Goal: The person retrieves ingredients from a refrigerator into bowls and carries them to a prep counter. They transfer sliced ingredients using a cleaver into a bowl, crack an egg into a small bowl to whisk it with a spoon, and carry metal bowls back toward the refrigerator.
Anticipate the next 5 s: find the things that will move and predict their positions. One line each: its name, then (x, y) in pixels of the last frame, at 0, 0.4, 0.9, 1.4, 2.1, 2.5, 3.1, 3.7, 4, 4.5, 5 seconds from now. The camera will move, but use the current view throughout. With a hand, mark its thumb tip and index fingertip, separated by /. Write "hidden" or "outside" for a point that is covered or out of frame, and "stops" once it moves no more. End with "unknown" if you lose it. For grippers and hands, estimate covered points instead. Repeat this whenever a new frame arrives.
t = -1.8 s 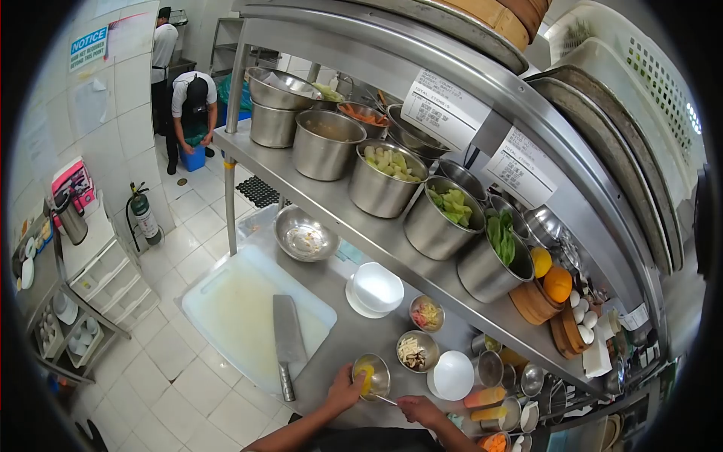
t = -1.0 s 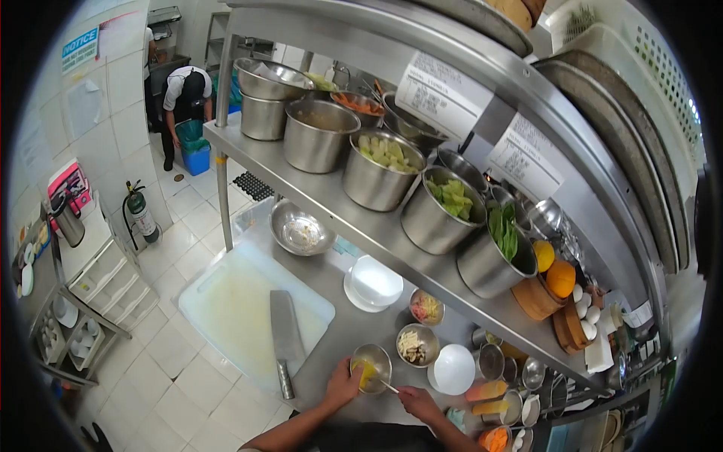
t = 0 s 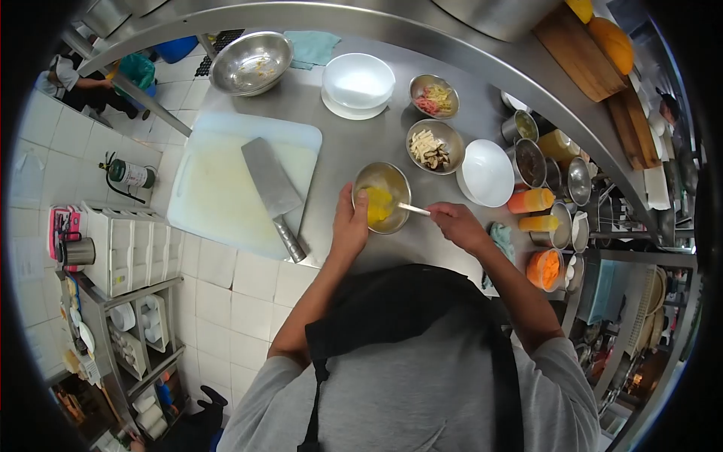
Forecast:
small steel bowl with egg: (382, 198) (396, 193) (464, 177) (488, 174) stops
metal spoon: (408, 207) (431, 208) (499, 195) (528, 191) (521, 190) (504, 201) (505, 200) (517, 199) (560, 225) (502, 238) (474, 232)
white paper napkin: hidden hidden hidden hidden hidden hidden (673, 186) (688, 204) (580, 218) (517, 211) (530, 179)
left hand: (362, 193)/(356, 183) (382, 186)/(373, 176) (464, 166)/(453, 167) (493, 165)/(478, 149) (483, 182)/(480, 164) (504, 204)/(507, 214) (504, 209)/(507, 216) (517, 211)/(513, 225) (542, 248)/(529, 265) (497, 251)/(484, 267) (456, 261)/(444, 273)
right hand: (433, 218)/(427, 218) (458, 215)/(452, 213) (516, 212)/(510, 209) (537, 208)/(534, 206) (527, 211)/(526, 210) (511, 219)/(512, 214) (683, 199)/(685, 193) (692, 224)/(693, 215) (588, 236)/(586, 225) (514, 217)/(508, 206) (525, 194)/(526, 186)

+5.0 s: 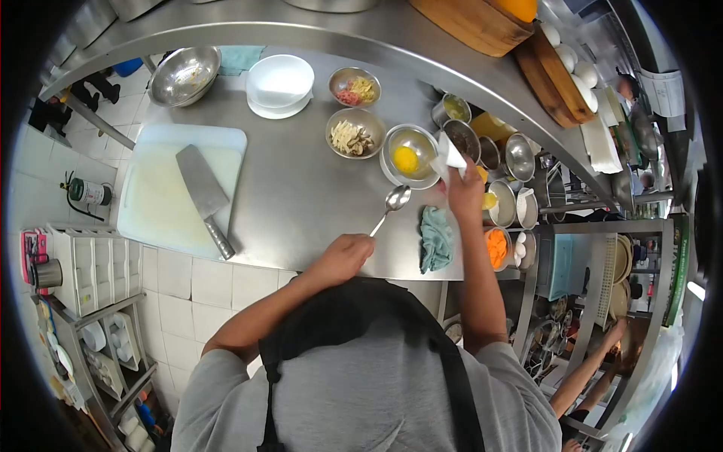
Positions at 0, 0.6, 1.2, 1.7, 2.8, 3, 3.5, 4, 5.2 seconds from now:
metal spoon: (386, 212) (408, 202) (520, 185) (555, 180) hidden hidden hidden hidden hidden
white paper napkin: (450, 155) (437, 240) hidden hidden (345, 247) (228, 224) (51, 255) (98, 281) hidden
left hand: (370, 243)/(361, 256) (413, 225)/(421, 234) (426, 259)/(423, 255) (327, 301)/(322, 297) (339, 261)/(347, 232) (224, 236)/(227, 215) (50, 240)/(50, 238) (94, 275)/(97, 275) (100, 349)/(101, 344)
right hand: (444, 170)/(447, 163) (438, 237)/(431, 233) (527, 232)/(520, 233) (545, 189)/(543, 189) (365, 212)/(323, 220) (256, 211)/(220, 229) (261, 205)/(275, 198) (204, 213)/(210, 199) (141, 271)/(146, 226)

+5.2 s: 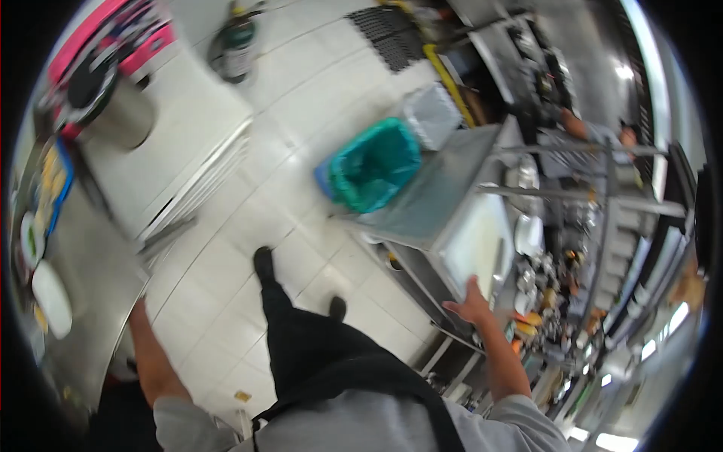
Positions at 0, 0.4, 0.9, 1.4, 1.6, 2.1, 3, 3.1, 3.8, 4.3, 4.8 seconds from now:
small white plate: hidden hidden (153, 316) (437, 366) (483, 356) (499, 314) (499, 314) (499, 314) (499, 314) (506, 317) (506, 317)
steel bowl of sliced mushrooms: (526, 280) (526, 280) (526, 280) (526, 280) (526, 280) (526, 280) (522, 272) (522, 265) (532, 258) stops
white paper napkin: hidden hidden hidden hidden hidden hidden hidden hidden hidden (587, 332) (585, 351)
left hand: (116, 283)/(120, 274) (115, 284)/(120, 275) (151, 330)/(155, 321) (437, 370)/(431, 364) (488, 356)/(484, 352) (510, 287)/(505, 289) (529, 264)/(534, 258) (530, 258)/(534, 254) (513, 303)/(520, 293) (502, 324)/(515, 310) (504, 311)/(502, 301)
right hand: (446, 305)/(475, 277) (445, 305)/(477, 277) (442, 352)/(442, 342) (390, 420)/(385, 421) (398, 404)/(394, 402) (402, 399)/(397, 400) (437, 388)/(431, 387) (434, 390)/(428, 390) (552, 359)/(557, 358) (588, 330)/(588, 331) (573, 353)/(575, 351)

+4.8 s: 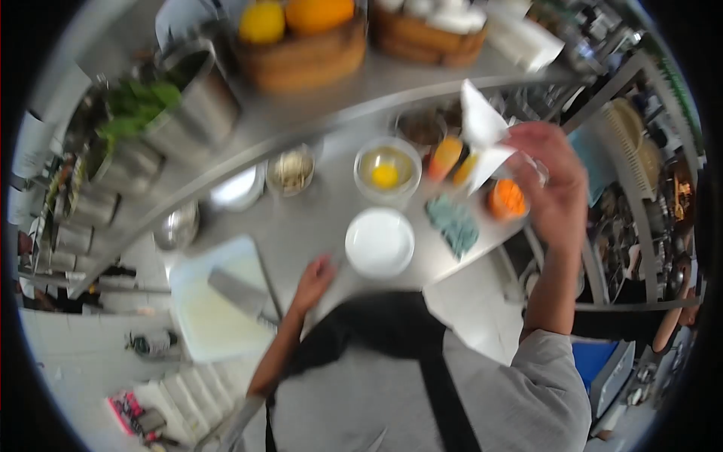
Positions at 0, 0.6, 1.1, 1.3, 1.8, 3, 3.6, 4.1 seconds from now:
small steel bowl with egg: (387, 168) (387, 168) (383, 194) (382, 225) (350, 150) stops
white ceramic bowl: (387, 175) (387, 175) (387, 199) (385, 229) (349, 158) stops
white paper napkin: (486, 136) (389, 233) (357, 256) (357, 256) hidden hidden hidden hidden
printed order ticket: (38, 136) (38, 136) (38, 136) (38, 136) (38, 136) (38, 136) (45, 142) outside
left hand: (333, 272)/(329, 258) (373, 265)/(373, 246) (359, 274)/(355, 252) (355, 273)/(348, 251) (350, 276)/(341, 260) (349, 276)/(366, 253) (98, 380)/(84, 323) (26, 267)/(22, 233)
right hand: (507, 160)/(504, 144) (411, 188)/(412, 191) (414, 208)/(411, 216) (413, 236)/(413, 241) (413, 264)/(418, 260) (397, 271)/(396, 249) (47, 189)/(41, 182) (500, 11)/outside

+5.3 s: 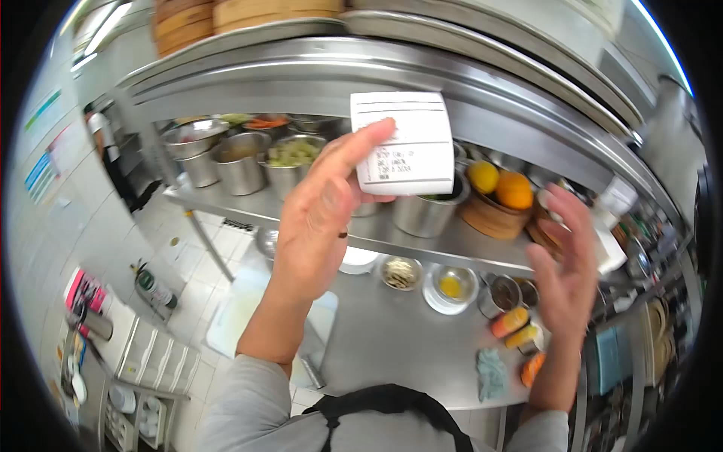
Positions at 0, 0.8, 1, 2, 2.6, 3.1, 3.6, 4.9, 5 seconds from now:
printed order ticket: (401, 144) (562, 184) (568, 178) (570, 168) stops
left hand: (324, 164)/(381, 126) (453, 189)/(496, 179) (452, 199)/(496, 190) (509, 262)/(558, 278) (530, 405)/(552, 403) (445, 407)/(449, 409) (505, 429)/(513, 412) (485, 448)/(496, 435) (485, 442)/(494, 428)
right hand: (540, 246)/(555, 204) (577, 210)/(582, 188) (585, 193)/(593, 171) (491, 356)/(506, 344) outside/(494, 449) outside outside/(504, 450) outside outside

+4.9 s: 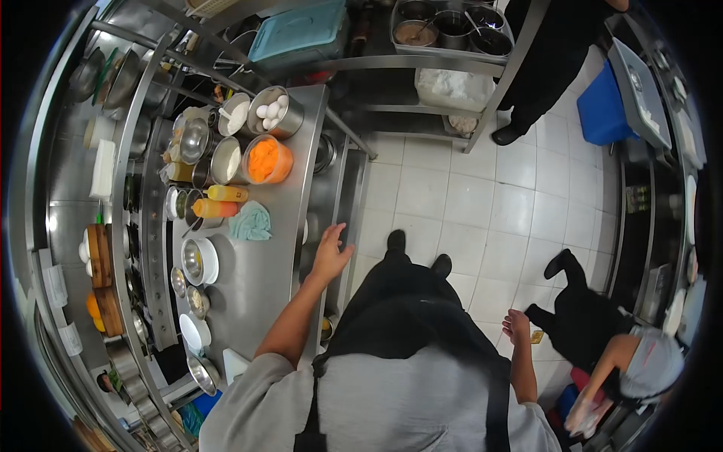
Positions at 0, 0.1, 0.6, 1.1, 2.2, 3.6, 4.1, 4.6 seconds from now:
empty steel bowl: hidden hidden (328, 151) (329, 159) (504, 231) hidden (605, 156) (652, 163)
empty steel bowl: hidden hidden hidden hidden hidden (476, 138) (592, 163) (634, 163)
left hand: (352, 245)/(342, 225) (354, 232)/(342, 214) (336, 161)/(321, 159) (327, 166)/(320, 167) (387, 159)/(376, 143) (477, 162)/(468, 156) (576, 180)/(574, 172) (646, 152)/(645, 136)
right hand: (509, 311)/(507, 311) (515, 308)/(513, 308) (527, 307)/(526, 307) (529, 275)/(528, 277) (512, 241)/(509, 246) (591, 254)/(583, 256) (608, 168)/(597, 165) (653, 170)/(644, 164)

